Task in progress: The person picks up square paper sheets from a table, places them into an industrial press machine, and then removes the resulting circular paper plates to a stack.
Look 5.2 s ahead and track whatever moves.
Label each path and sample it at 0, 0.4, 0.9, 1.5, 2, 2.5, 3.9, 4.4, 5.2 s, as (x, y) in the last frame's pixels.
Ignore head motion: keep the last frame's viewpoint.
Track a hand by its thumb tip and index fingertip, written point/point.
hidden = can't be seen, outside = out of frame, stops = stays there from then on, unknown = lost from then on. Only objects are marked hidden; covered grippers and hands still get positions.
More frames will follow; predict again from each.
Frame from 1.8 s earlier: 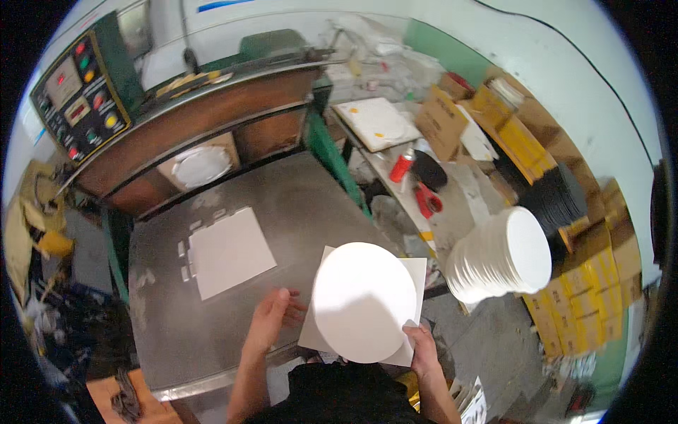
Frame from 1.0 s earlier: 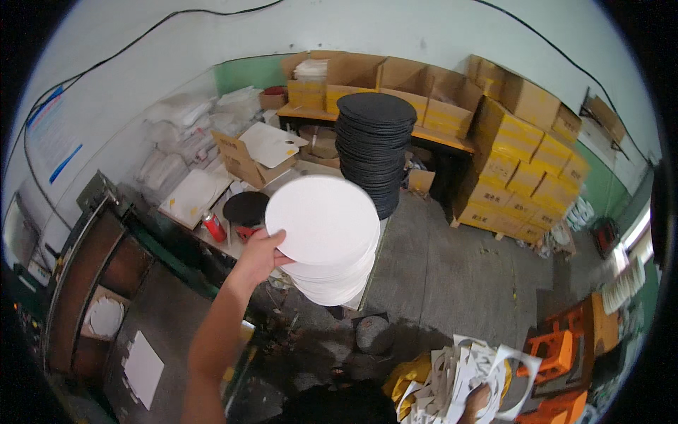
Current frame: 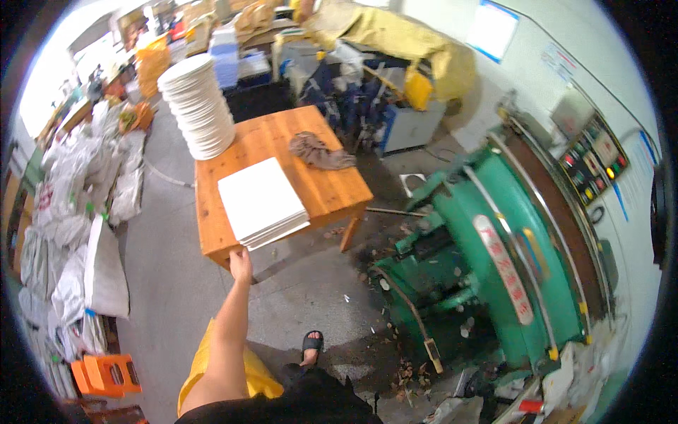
white paperboard piece: hidden hidden hidden hidden (483, 273) (537, 322) outside hidden hidden
white paperboard piece: (261, 198) (261, 198) (235, 241) (427, 193) (434, 321) (494, 282) (507, 304) (507, 304) hidden
left hand: (253, 252)/(248, 256) (241, 236)/(234, 242) (216, 251)/(221, 253) (401, 225)/(407, 216) (391, 321)/(389, 312) (468, 299)/(468, 298) (525, 419)/(528, 420) outside (275, 288)/(274, 289)
right hand: (411, 415)/(408, 414) (405, 358)/(404, 357) (381, 370)/(378, 372) (515, 338)/(511, 327) (493, 295)/(489, 296) (530, 356)/(526, 351) outside outside (408, 417)/(404, 417)

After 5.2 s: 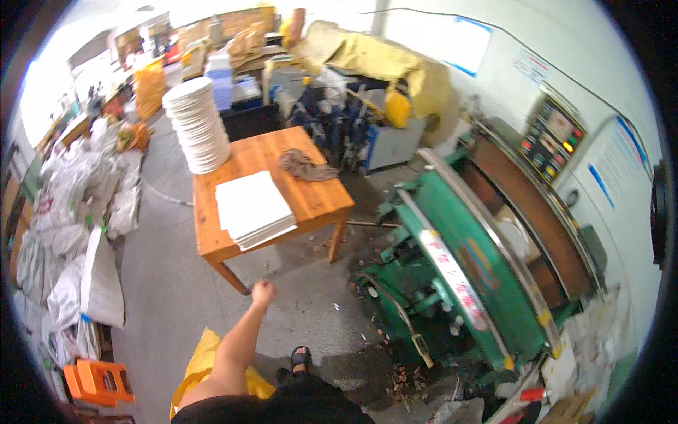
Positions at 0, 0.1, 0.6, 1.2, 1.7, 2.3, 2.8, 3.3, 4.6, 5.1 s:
white paperboard piece: hidden hidden hidden hidden hidden (462, 274) (500, 291) (482, 387) hidden hidden
white paperboard piece: (252, 205) (252, 205) (242, 204) (239, 189) (296, 178) (436, 302) (470, 278) (484, 273) (477, 266) (477, 266)
white paper offcut frame: hidden hidden hidden hidden hidden hidden hidden (508, 408) outside hidden
left hand: (266, 287)/(265, 288) (241, 262)/(240, 263) (229, 245)/(228, 246) (240, 236)/(245, 227) (320, 209)/(329, 205) (389, 298)/(390, 298) (448, 299)/(450, 301) (477, 314)/(482, 300) outside outside
right hand: (401, 414)/(397, 415) (399, 409)/(396, 409) (376, 361)/(374, 362) (372, 360)/(367, 362) (389, 401)/(384, 400) (479, 293)/(476, 297) (505, 321)/(504, 317) (485, 416)/(479, 414) outside outside

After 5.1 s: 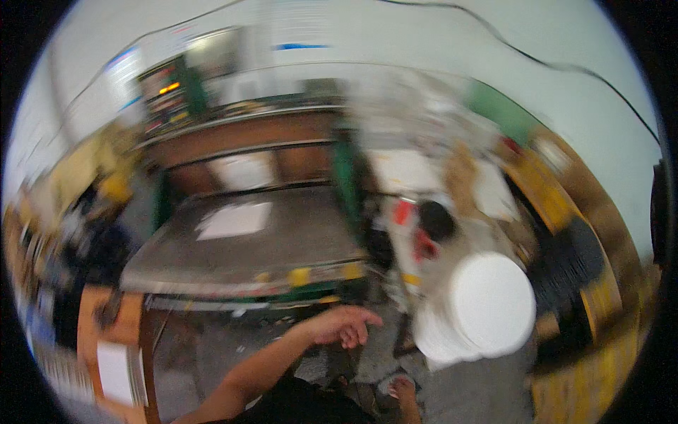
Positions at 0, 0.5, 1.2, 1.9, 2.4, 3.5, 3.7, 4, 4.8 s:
white paperboard piece: (235, 220) (235, 220) (235, 220) (235, 220) (235, 220) (342, 255) (321, 258) (324, 294) (505, 288)
white paperboard piece: (117, 372) (117, 372) (142, 398) (75, 316) (206, 282) (240, 220) (235, 226) (243, 229) (243, 229)
white paper offcut frame: hidden hidden hidden hidden hidden hidden (365, 240) (379, 296) outside
left hand: (366, 317)/(375, 320) (149, 396)/(152, 401) (164, 417)/(168, 413) (112, 319)/(108, 308) (184, 313)/(188, 310) (270, 248)/(259, 239) (276, 238)/(269, 225) (286, 239)/(293, 245) (463, 270)/(470, 269)
right hand: (396, 384)/(395, 384) (352, 360)/(355, 359) (341, 363)/(341, 370) (309, 366)/(311, 367) (276, 212)/(279, 215) (370, 288)/(375, 284) (355, 290)/(359, 288) (349, 331)/(355, 328) outside

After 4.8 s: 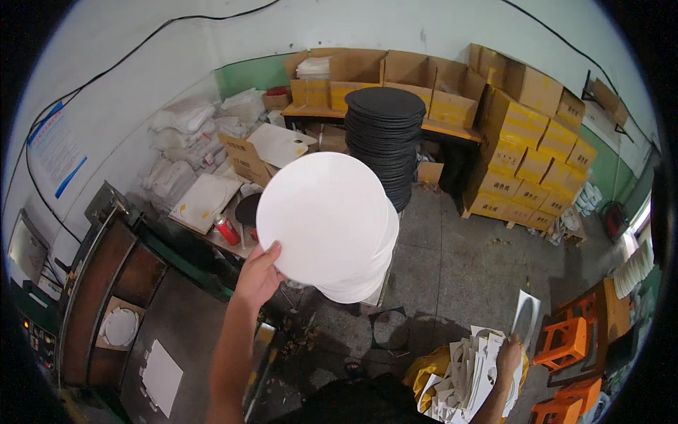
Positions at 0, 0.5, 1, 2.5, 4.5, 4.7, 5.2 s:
white paperboard piece: (322, 218) (342, 222) stops
white paperboard piece: (162, 377) (162, 377) hidden hidden (174, 379) (174, 385) (207, 362)
square white paper sheet: hidden hidden hidden outside (197, 412) (197, 417) (220, 405)
left hand: (277, 245)/(285, 234) (274, 269)/(280, 260) outside unknown
right hand: (507, 341)/(509, 341) (401, 364)/(406, 358) (334, 352)/(338, 350) (308, 415)/(311, 411) (171, 363)/(174, 357) (177, 367)/(178, 359) (212, 347)/(210, 337)

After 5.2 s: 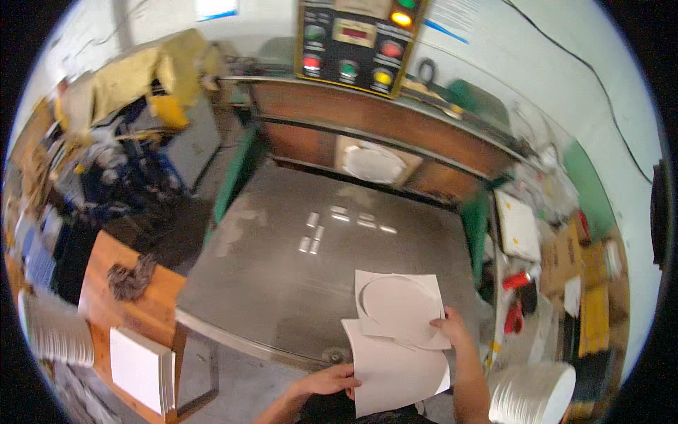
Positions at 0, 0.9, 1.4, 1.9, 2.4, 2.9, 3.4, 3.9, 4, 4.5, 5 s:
white paperboard piece: (400, 307) (467, 406) hidden hidden (546, 408) (495, 391) (480, 390) (481, 361) (481, 362) (482, 348) (478, 403)
square white paper sheet: (396, 371) outside (375, 419) outside (392, 364) (315, 288) (357, 280) (352, 258) (349, 258) (352, 255) (353, 249)
white paper offcut frame: hidden hidden hidden hidden outside outside (518, 418) (533, 387) (535, 383) (507, 397) outside
left hand: (360, 382)/(367, 380) outside/(371, 421) (370, 407)/(367, 405) (381, 422)/(382, 418) (341, 385)/(352, 370) (300, 384)/(301, 359) (359, 301)/(363, 297) (333, 287)/(335, 290) (314, 288)/(316, 287) (387, 281)/(383, 260) (478, 383)/(476, 380)
right hand: (433, 322)/(437, 312) outside unknown

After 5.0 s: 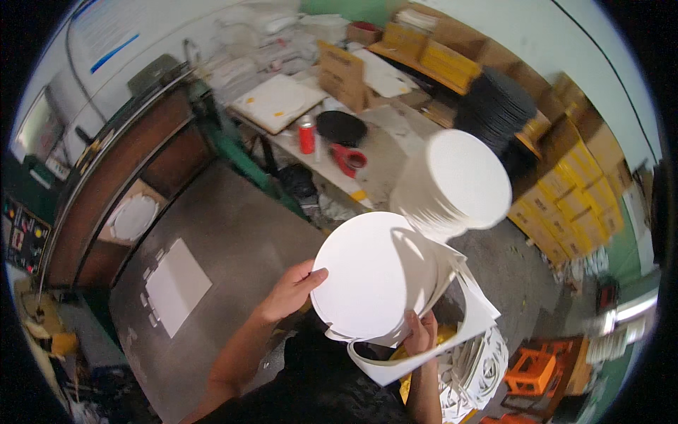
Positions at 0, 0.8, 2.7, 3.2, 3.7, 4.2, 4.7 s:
white paperboard piece: (371, 276) (412, 299) hidden hidden hidden hidden hidden
white paper offcut frame: (429, 323) (541, 381) hidden hidden hidden hidden hidden
left hand: (325, 275)/(332, 267) (381, 283)/(388, 272) (315, 383)/(315, 381) outside outside outside outside
right hand: (410, 313)/(412, 302) (513, 394)/(515, 392) unknown

